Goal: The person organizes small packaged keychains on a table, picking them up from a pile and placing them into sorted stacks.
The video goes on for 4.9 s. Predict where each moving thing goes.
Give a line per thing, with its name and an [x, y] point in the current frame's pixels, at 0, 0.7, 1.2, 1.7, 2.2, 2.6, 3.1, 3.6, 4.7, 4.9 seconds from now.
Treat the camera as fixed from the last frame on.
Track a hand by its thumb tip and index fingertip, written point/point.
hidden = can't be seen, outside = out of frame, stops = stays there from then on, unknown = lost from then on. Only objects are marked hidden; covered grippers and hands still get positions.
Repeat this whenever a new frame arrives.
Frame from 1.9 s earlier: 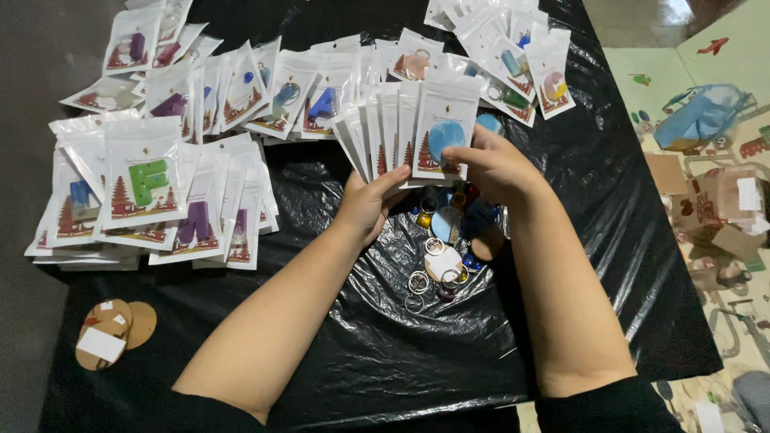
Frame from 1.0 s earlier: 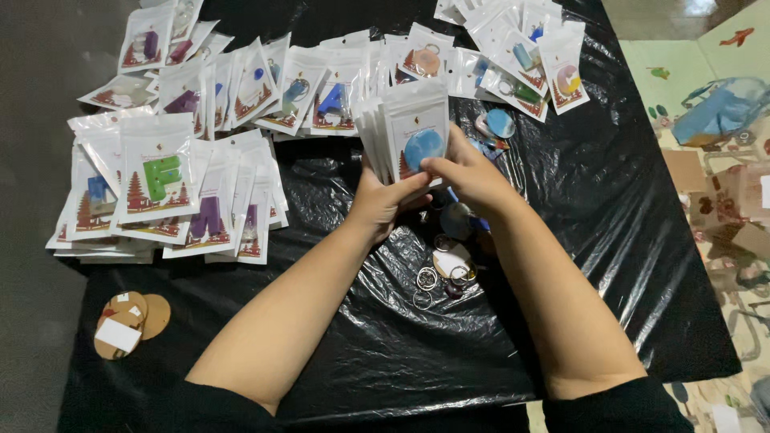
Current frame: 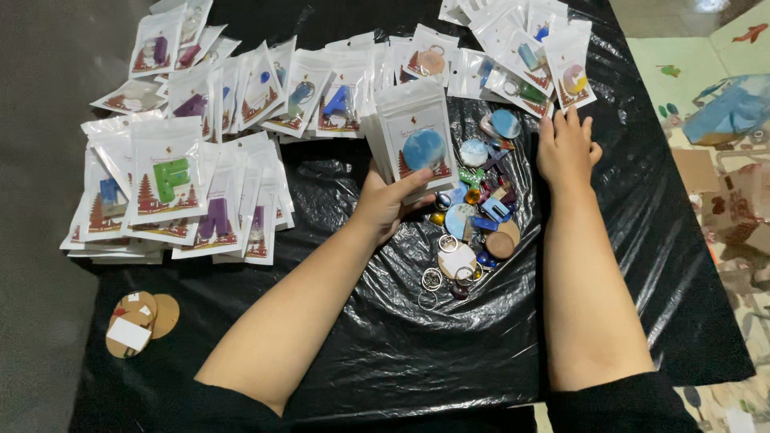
packet with purple-yellow C keychain: [570, 72] [570, 75] [564, 95] [552, 92] [517, 82] [441, 122] [429, 130] [430, 134] stops
packet with teal L keychain: [525, 53] [525, 53] [525, 53] [525, 53] [525, 53] [525, 53] [525, 53] [525, 53] [536, 63] [558, 94]
right hand: [542, 117]/[555, 112] [561, 115]/[554, 119] [556, 127]/[586, 116] [555, 115]/[570, 106] [517, 111]/[539, 82] [452, 146]/[459, 114] [440, 163]/[446, 131] [528, 119]/[537, 105] [520, 120]/[527, 107] [540, 108]/[545, 114]

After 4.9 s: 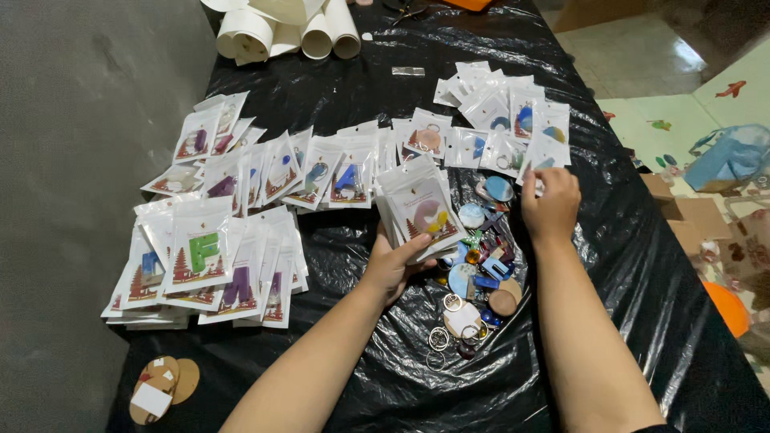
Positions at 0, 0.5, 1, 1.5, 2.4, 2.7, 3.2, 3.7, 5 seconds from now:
packet with purple-yellow C keychain: [425, 212] [424, 212] [407, 207] hidden hidden hidden hidden hidden hidden
packet with teal L keychain: [543, 162] [556, 164] [444, 195] [417, 210] stops
packet with green M keychain: [504, 158] [504, 158] [504, 158] [504, 158] [512, 154] [511, 157] [509, 159] [526, 179] [503, 160]
right hand: [528, 174]/[534, 179] [540, 186]/[578, 167] [455, 221]/[473, 186] [440, 221]/[442, 207] [514, 195]/[515, 181] [516, 193]/[513, 187] [512, 191]/[522, 176] [528, 195]/[554, 188] [480, 176]/[534, 146]

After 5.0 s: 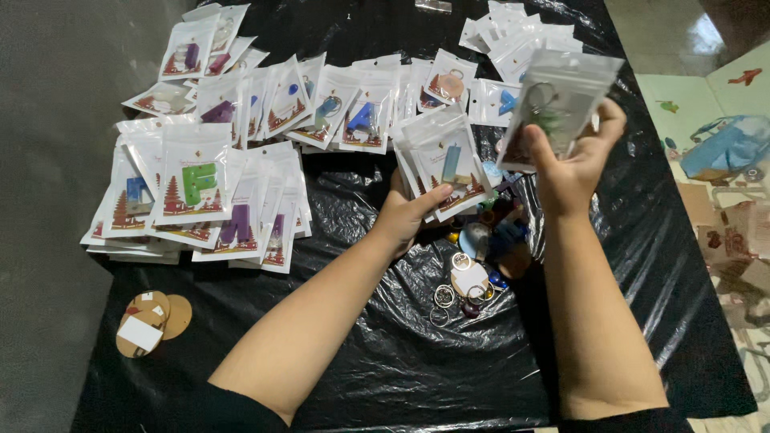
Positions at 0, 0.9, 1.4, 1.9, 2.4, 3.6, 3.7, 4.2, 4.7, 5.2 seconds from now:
packet with green M keychain: [553, 111] [450, 156] [455, 162] [455, 158] [450, 160] [449, 158] [449, 160] [449, 159] [438, 159] hidden
packet with blue X keychain: [494, 102] [494, 102] [494, 102] [494, 102] [532, 102] [570, 140] [572, 141] [589, 94] [518, 134] [484, 162]
right hand: [522, 126]/[591, 98] [449, 179]/[466, 130] [525, 143]/[526, 129] [515, 146]/[520, 130] [507, 144]/[530, 123] [557, 153]/[590, 154] [557, 151]/[592, 151] [594, 112]/[623, 103] [511, 154]/[510, 109] [489, 165]/[472, 142]

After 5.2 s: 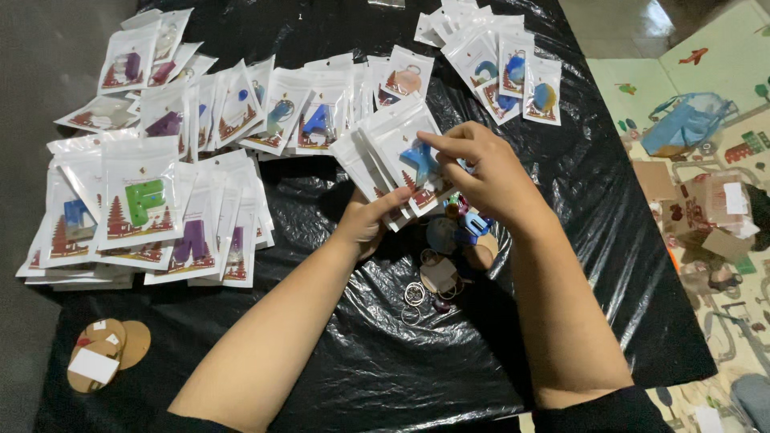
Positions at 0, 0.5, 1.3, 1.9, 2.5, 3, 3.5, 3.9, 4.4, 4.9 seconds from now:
stack of packaged keychains: [391, 162] [402, 168] [401, 178] [399, 180] [383, 190] [319, 210] [274, 200] [268, 199] [279, 211] [250, 215]
packet with blue X keychain: [414, 159] [429, 161] [423, 175] [417, 176] [409, 185] [329, 208] [279, 199] [273, 196] [286, 201] [256, 192]
left hand: [414, 194]/[399, 171] [413, 191]/[392, 159] [357, 153]/[410, 161] [362, 149]/[368, 169] [298, 139]/[289, 148] [99, 92]/[109, 73] [89, 107]/[97, 76] [91, 106]/[93, 72] [119, 131]/[109, 77] [164, 126]/[152, 83]
right hand: [441, 159]/[422, 137] [404, 163]/[453, 118] [393, 177]/[412, 143] [396, 172]/[391, 181] [393, 184]/[394, 192] [309, 209]/[319, 210] [250, 198]/[262, 172] [241, 195]/[253, 169] [258, 202]/[314, 154] [223, 185]/[288, 132]

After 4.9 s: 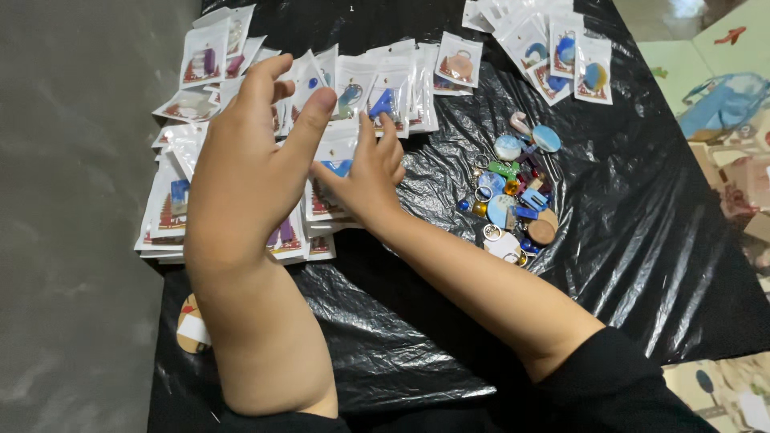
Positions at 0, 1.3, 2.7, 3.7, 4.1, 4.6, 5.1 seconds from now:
stack of packaged keychains: [331, 192] [374, 179] [347, 189] [325, 198] [323, 197] [327, 185] [334, 177]
packet with blue X keychain: [334, 172] hidden [356, 174] [349, 175] [349, 176] [355, 170] [366, 167]
packet with round peach keychain: [457, 61] [460, 56] [486, 76] stops
packet with green F keychain: [238, 178] [238, 178] [232, 237] [235, 384] [239, 332] [260, 264] [260, 242]
packet with peach O keychain: hidden hidden hidden [237, 280] [241, 254] [271, 231] [268, 199]
packet with purple letter keychain: [279, 221] [279, 221] [279, 221] [279, 221] [279, 221] [285, 287] hidden
left hand: [324, 93]/[291, 61] [353, 182]/[351, 120] [328, 128]/[353, 92] [272, 387]/[196, 353] [271, 344]/[205, 320] [300, 283]/[254, 237] [304, 267]/[251, 211]
right hand: [310, 164]/[364, 114] [443, 94]/[434, 79] [340, 253]/[333, 188] [326, 258]/[314, 183] [332, 257]/[317, 183] [329, 238]/[317, 189] [332, 225]/[326, 175]

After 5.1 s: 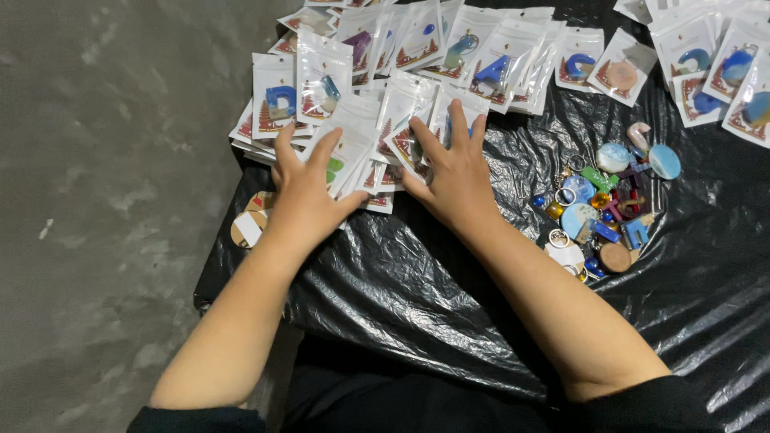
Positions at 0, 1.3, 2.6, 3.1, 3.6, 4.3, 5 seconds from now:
stack of packaged keychains: [421, 124] [430, 123] [420, 115] [422, 108] [424, 110] [422, 100] [436, 113]
packet with blue X keychain: [455, 124] [462, 122] [446, 113] [441, 109] [421, 112] [432, 104] [450, 126]
packet with green F keychain: [333, 162] [345, 115] [342, 103] stops
packet with peach O keychain: [353, 126] [369, 98] [367, 75] [367, 70] [371, 68] stops
left hand: [364, 198]/[336, 130] [376, 203]/[361, 123] [340, 175]/[364, 119] [363, 218]/[387, 136] [359, 193]/[381, 128] [394, 184]/[403, 136] [434, 202]/[440, 133]
right hand: [402, 171]/[414, 120] [406, 168]/[421, 116] [405, 162]/[418, 107] [388, 166]/[433, 102] [397, 155]/[425, 92] [401, 152]/[417, 95] [612, 46]/[605, 37]

